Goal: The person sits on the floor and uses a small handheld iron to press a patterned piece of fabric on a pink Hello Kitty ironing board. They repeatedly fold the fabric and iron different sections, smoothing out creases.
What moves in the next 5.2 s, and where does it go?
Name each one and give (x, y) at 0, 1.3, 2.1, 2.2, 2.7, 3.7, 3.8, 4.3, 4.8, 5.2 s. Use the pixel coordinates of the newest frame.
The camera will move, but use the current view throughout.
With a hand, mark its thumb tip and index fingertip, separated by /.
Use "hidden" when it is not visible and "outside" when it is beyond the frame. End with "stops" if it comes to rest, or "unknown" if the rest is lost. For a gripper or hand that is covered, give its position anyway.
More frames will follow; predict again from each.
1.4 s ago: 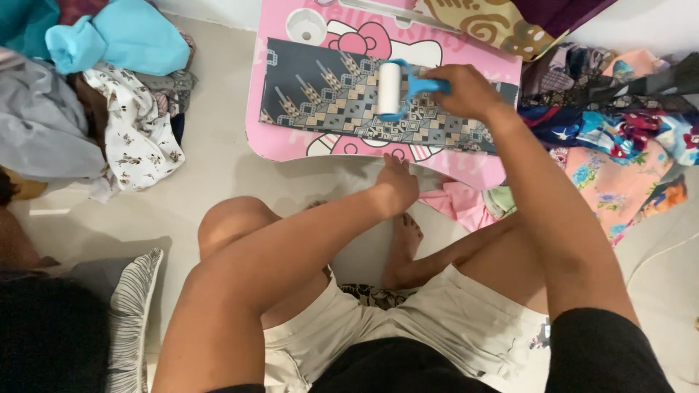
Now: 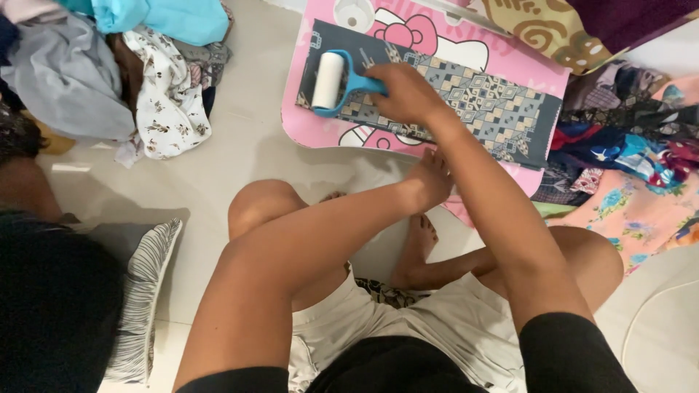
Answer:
blue-handled lint roller: (343, 83) (318, 80) (387, 62) (417, 69) (535, 107) (545, 109) (536, 89) (573, 133) (558, 125) (549, 165)
grey and beige geometric patterned fabric: (428, 100) (428, 100) (419, 96) (420, 95) (420, 95) (420, 98) (419, 100) (418, 101) (417, 99) (414, 96)
left hand: (434, 197)/(451, 173) (446, 165)/(450, 151) (450, 192)/(453, 167) (449, 201)/(461, 176) (421, 208)/(435, 201) (420, 192)/(453, 160) (413, 184)/(445, 155) (413, 184)/(443, 155) (416, 181)/(441, 153) (419, 178)/(440, 153)
right hand: (372, 94)/(361, 81) (346, 93)/(347, 97) (417, 69)/(408, 63) (447, 76)/(439, 71) (560, 121)/(561, 105) (573, 125)/(571, 107) (557, 111)/(557, 92) (595, 155)/(601, 137) (551, 145)/(587, 150) (558, 178)/(572, 182)

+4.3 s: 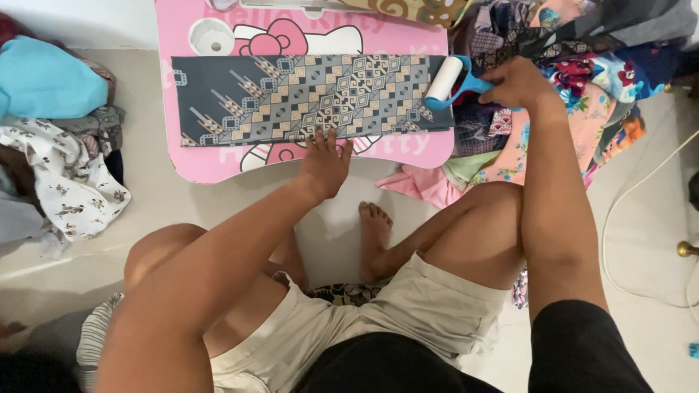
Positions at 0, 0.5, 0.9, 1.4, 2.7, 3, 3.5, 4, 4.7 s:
blue-handled lint roller: (457, 83) (434, 82) (439, 121) (413, 80) (427, 85) (395, 102) (430, 90) (428, 72) (339, 71)
right hand: (481, 98)/(482, 79) (437, 102)/(465, 97) (449, 131)/(466, 130) (416, 99)/(441, 97) (451, 87)/(446, 74) (420, 107)/(412, 90) (458, 96)/(450, 84) (465, 73)/(452, 76) (366, 73)/(355, 56)

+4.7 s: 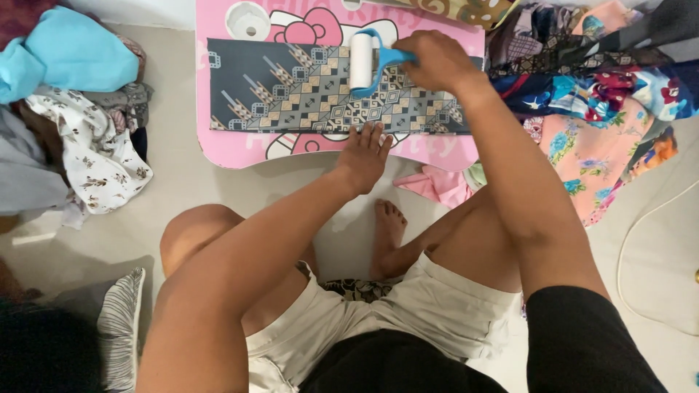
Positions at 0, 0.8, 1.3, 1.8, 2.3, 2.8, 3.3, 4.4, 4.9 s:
blue-handled lint roller: (375, 60) (407, 85) (462, 100) (307, 86) (474, 101) (266, 89) (296, 62) (457, 105) (550, 96)
grey and beige geometric patterned fabric: (344, 90) (347, 86) (349, 84) (349, 84) (349, 84) (349, 84) (347, 95) (360, 89) (367, 77)
left hand: (367, 173)/(388, 139) (376, 174)/(402, 152) (382, 195)/(407, 158) (380, 183)/(396, 153) (379, 193)/(395, 161) (394, 162)/(401, 136) (373, 160)/(378, 129) (360, 161)/(362, 144) (370, 151)/(364, 133)
right hand: (402, 64)/(393, 46) (435, 93)/(424, 79) (496, 107)/(484, 92) (334, 92)/(323, 71) (508, 107)/(495, 98) (294, 91)/(296, 94) (328, 62)/(319, 58) (487, 116)/(477, 97) (575, 114)/(572, 90)

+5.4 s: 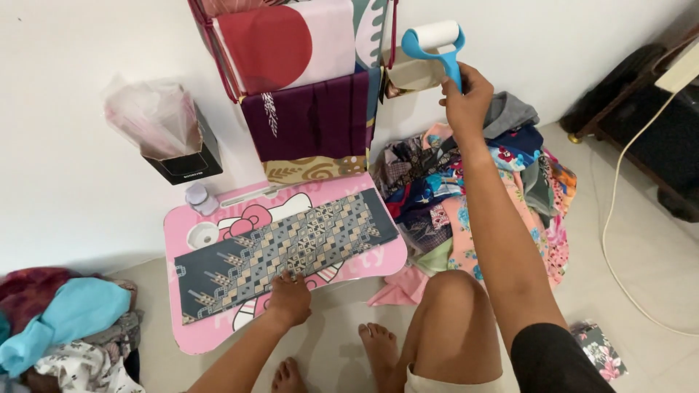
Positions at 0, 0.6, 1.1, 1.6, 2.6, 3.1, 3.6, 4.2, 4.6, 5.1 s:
blue-handled lint roller: (439, 48) hidden hidden hidden hidden hidden hidden (392, 159) stops
grey and beige geometric patterned fabric: (286, 254) (289, 252) (285, 254) (288, 254) (290, 257) (289, 256) (293, 255) (285, 263) (293, 268) (286, 267)
left hand: (310, 311)/(301, 275) (310, 316)/(299, 278) (287, 297)/(277, 275) (282, 297)/(274, 276) (276, 296)/(274, 274) (294, 301)/(273, 276) (299, 312)/(276, 277) (301, 286)/(308, 306) (310, 287)/(319, 300) (309, 291)/(313, 309)

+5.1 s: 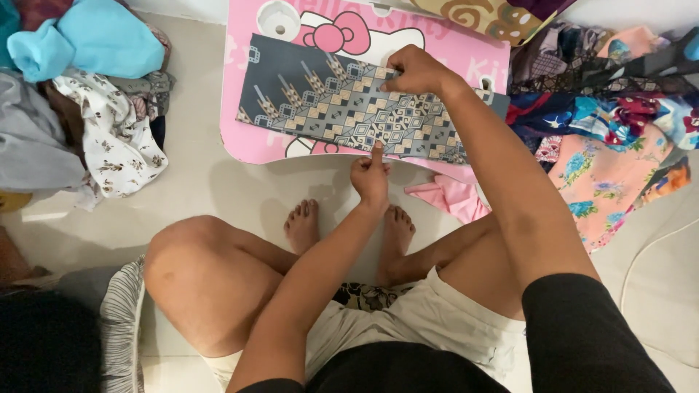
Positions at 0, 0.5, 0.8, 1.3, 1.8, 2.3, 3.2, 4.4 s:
grey and beige geometric patterned fabric: (374, 106) (375, 110) (379, 113) (385, 111) (399, 77) (382, 24) (385, 77) (421, 101)
left hand: (376, 144)/(370, 165) (374, 145)/(374, 152) (378, 144)/(366, 152) (383, 144)/(377, 144) (362, 81)/(338, 110) outside (408, 154)/(396, 142) (453, 173)/(449, 170)
right hand: (381, 88)/(403, 80) (384, 92)/(412, 73) (389, 96)/(406, 90) (398, 93)/(404, 89) (433, 23)/(441, 27) outside (450, 96)/(454, 88) (482, 103)/(484, 91)

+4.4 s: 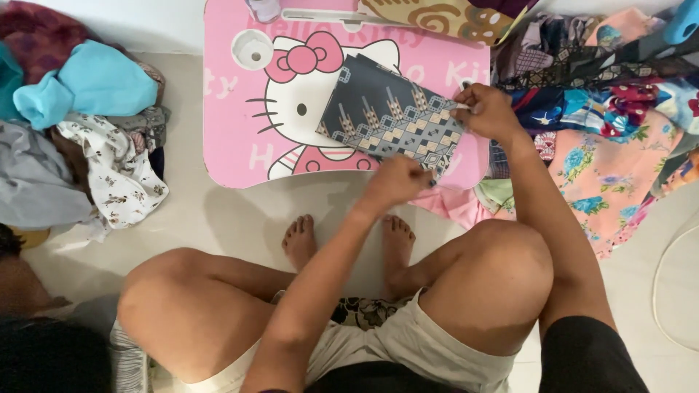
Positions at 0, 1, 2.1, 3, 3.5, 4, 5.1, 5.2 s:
grey and beige geometric patterned fabric: (393, 118) (396, 117) (400, 94) (400, 105) (396, 104) (392, 105) (400, 126) (399, 124)
left hand: (428, 187)/(426, 184) (359, 76)/(348, 74) (363, 62)/(360, 23) (342, 93)/(343, 71) (340, 93)/(340, 63) (379, 103)/(367, 69) (395, 165)/(385, 119) (404, 181)/(403, 141)
right hand: (456, 114)/(458, 101) (448, 103)/(449, 89) (393, 138)/(410, 101) (454, 153)/(451, 115) (446, 154)/(445, 122) (407, 108)/(432, 74) (437, 194)/(450, 164) (435, 205)/(443, 175)

